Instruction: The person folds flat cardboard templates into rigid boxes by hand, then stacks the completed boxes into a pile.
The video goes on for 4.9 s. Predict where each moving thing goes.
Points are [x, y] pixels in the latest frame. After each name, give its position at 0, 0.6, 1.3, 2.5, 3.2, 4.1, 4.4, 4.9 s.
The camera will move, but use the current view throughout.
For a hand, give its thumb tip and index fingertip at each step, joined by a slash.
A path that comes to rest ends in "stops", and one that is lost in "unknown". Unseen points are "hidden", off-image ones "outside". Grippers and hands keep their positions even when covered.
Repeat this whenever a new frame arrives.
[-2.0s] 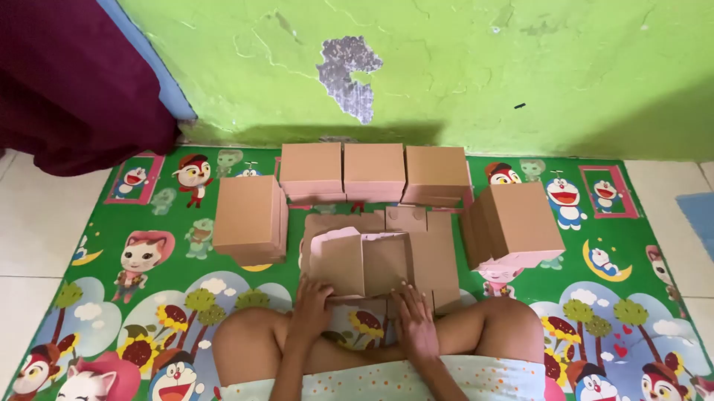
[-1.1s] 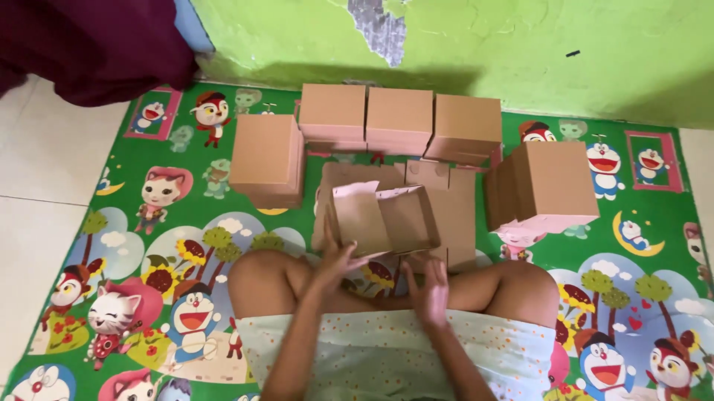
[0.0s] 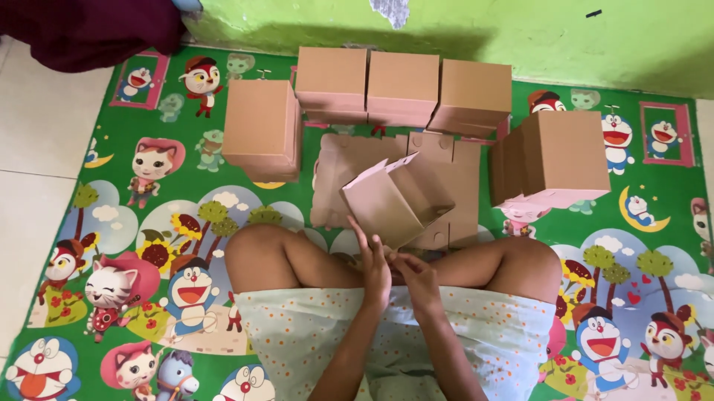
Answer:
small brown cardboard box with hinged lid: [396, 200] [409, 203] [416, 204] [401, 198] [399, 180] [403, 175] [398, 181] [393, 187]
left hand: [376, 233]/[350, 215] [385, 249]/[350, 220] [394, 248]/[372, 226] [394, 254]/[357, 226] [374, 194]/[370, 149] [385, 210]/[417, 184] [399, 220]/[384, 192] [368, 199]/[360, 181]
right hand: [392, 257]/[390, 255] [392, 255]/[390, 256] [396, 251]/[393, 256] [386, 252]/[395, 266] [432, 166]/[439, 155] [447, 174]/[438, 163] [432, 184]/[433, 173] [419, 210]/[425, 203]

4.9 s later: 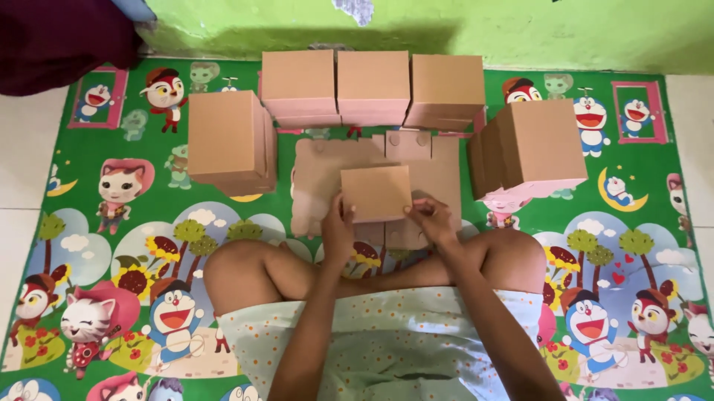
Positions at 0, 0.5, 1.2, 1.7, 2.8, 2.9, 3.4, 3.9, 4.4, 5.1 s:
small brown cardboard box with hinged lid: [376, 194] [377, 190] [377, 194] [318, 27] [292, 45] stops
flat brown cardboard box template: [376, 188] [376, 188] [376, 188] [376, 188] [376, 188] [376, 188] [374, 185] [369, 190] [366, 182] [363, 183]
left hand: [352, 208]/[341, 190] [352, 204]/[341, 186] [312, 192]/[332, 190] [384, 225]/[331, 202] [332, 214]/[323, 191] [369, 237]/[326, 199] [364, 234]/[315, 196] [377, 228]/[321, 192] [329, 209]/[317, 189] [324, 211]/[314, 186]
right hand: [406, 212]/[411, 203] [409, 210]/[412, 204] [413, 211]/[415, 204] [361, 55]/[367, 67] [372, 115]/[382, 114] [399, 165]/[418, 155] [410, 207]/[434, 184] [419, 170]/[417, 155] [413, 209]/[416, 194] [405, 198]/[419, 161]

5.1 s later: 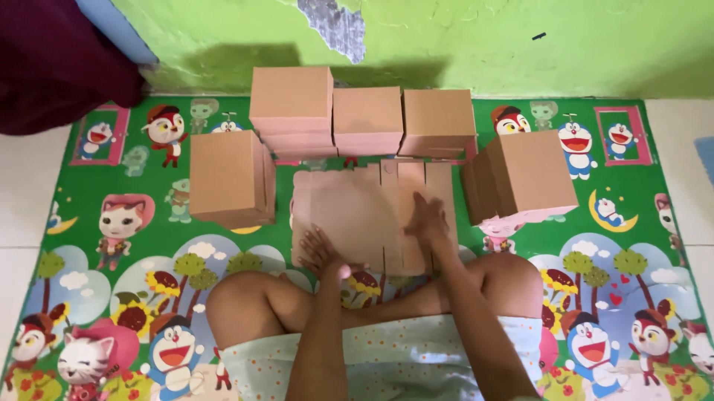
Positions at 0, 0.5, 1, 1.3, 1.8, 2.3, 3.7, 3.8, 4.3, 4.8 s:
flat brown cardboard box template: [364, 218] [362, 215] [362, 217] [364, 215] [354, 213] [346, 228] [349, 214] [352, 220] [342, 223] [360, 231]
left hand: [326, 247]/[316, 222] [359, 265]/[311, 224] [360, 267]/[313, 228] [364, 266]/[314, 225] [360, 252]/[312, 221] [350, 247]/[320, 234] [354, 250]/[358, 235] [357, 250]/[362, 239] [349, 247]/[318, 229] [396, 231]/[393, 234]
right hand: [405, 230]/[417, 192] [407, 241]/[426, 211] [414, 237]/[427, 213] [415, 235]/[425, 235] [398, 253]/[396, 230] [354, 259]/[351, 237] [361, 229]/[353, 208] [368, 216]/[354, 197] [358, 248]/[352, 233] [418, 253]/[422, 226]

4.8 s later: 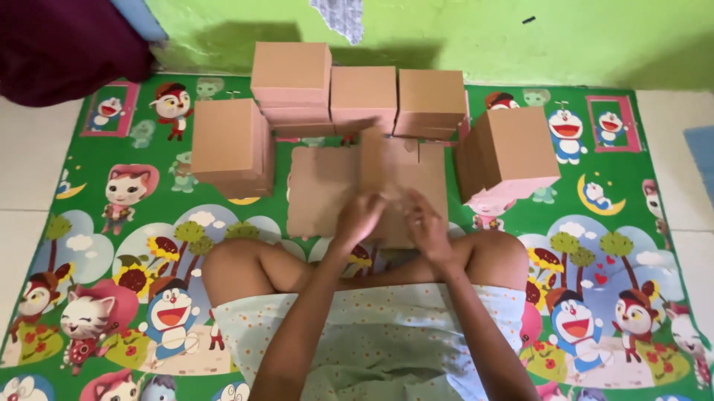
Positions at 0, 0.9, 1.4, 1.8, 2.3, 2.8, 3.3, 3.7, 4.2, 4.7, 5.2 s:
flat brown cardboard box template: [351, 192] [362, 201] [371, 203] [362, 197] [364, 196] [390, 192] [389, 195] [391, 195] [389, 195] [388, 189] [383, 188]
left hand: [387, 198]/[384, 204] [330, 231]/[317, 219] [314, 174]/[324, 160] [313, 201]/[317, 195] [313, 208]/[304, 200] [393, 196]/[386, 185] [385, 196]/[379, 172] [371, 195]/[367, 174] [364, 248]/[361, 231] [362, 234]/[358, 227] [375, 221]/[385, 200]
right hand: [406, 218]/[411, 194] [383, 229]/[395, 203] [385, 229]/[400, 204] [382, 227]/[398, 201] [383, 226]/[399, 199] [389, 229]/[404, 197] [398, 239]/[400, 201] [398, 235]/[398, 202] [398, 237]/[397, 200] [415, 212]/[413, 195] [408, 240]/[412, 216]

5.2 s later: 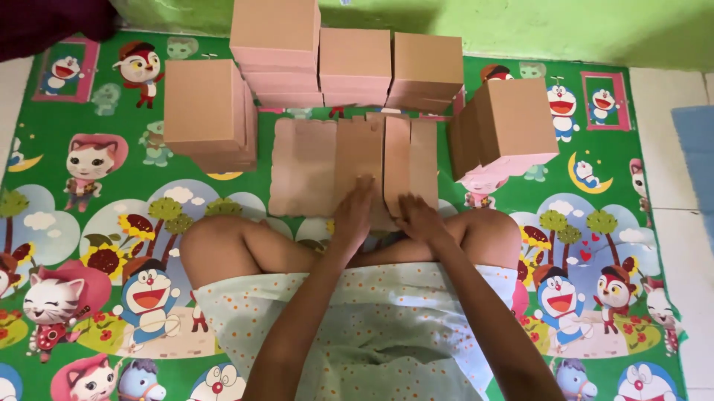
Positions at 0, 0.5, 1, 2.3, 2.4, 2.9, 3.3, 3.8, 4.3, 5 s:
left hand: [364, 204]/[375, 182] [370, 212]/[350, 183] [389, 199]/[392, 188] [380, 214]/[391, 192] [379, 218]/[391, 192] [374, 220]/[388, 192] [372, 233]/[391, 192] [386, 240]/[387, 203] [369, 220]/[374, 196] [358, 198]/[355, 198]
right hand: [397, 223]/[402, 198] [432, 189]/[435, 188] [439, 200]/[429, 208] [429, 198]/[443, 186] [424, 199]/[436, 190] [414, 196]/[431, 188] [402, 198]/[409, 195] [406, 194]/[412, 187] [397, 205]/[404, 203] [429, 176]/[432, 180]

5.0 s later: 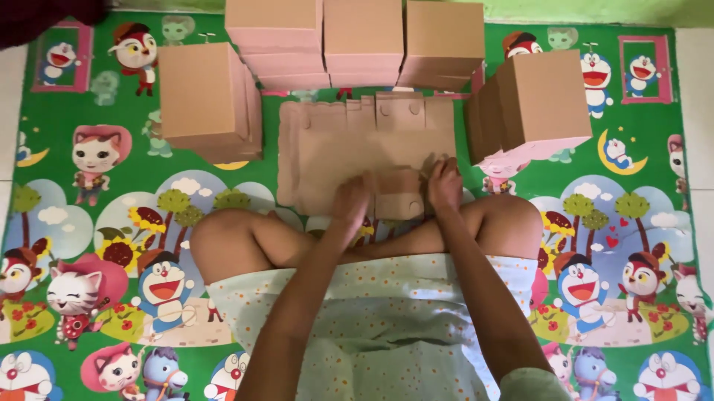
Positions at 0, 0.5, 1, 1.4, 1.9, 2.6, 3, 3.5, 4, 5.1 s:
left hand: [366, 184]/[363, 184] [376, 201]/[377, 186] [375, 203]/[378, 182] [363, 208]/[383, 188] [328, 209]/[348, 182] [336, 184]/[321, 162] [335, 205]/[314, 175] [332, 226]/[316, 183] [316, 213]/[314, 186] [367, 141]/[365, 137]
right hand: [441, 161]/[444, 165] [438, 173]/[443, 173] [420, 196]/[431, 183] [395, 197]/[400, 175] [378, 223]/[383, 182] [362, 221]/[365, 207] [348, 231]/[334, 190] [352, 214]/[323, 188] [352, 207]/[331, 193] [436, 148]/[419, 137]

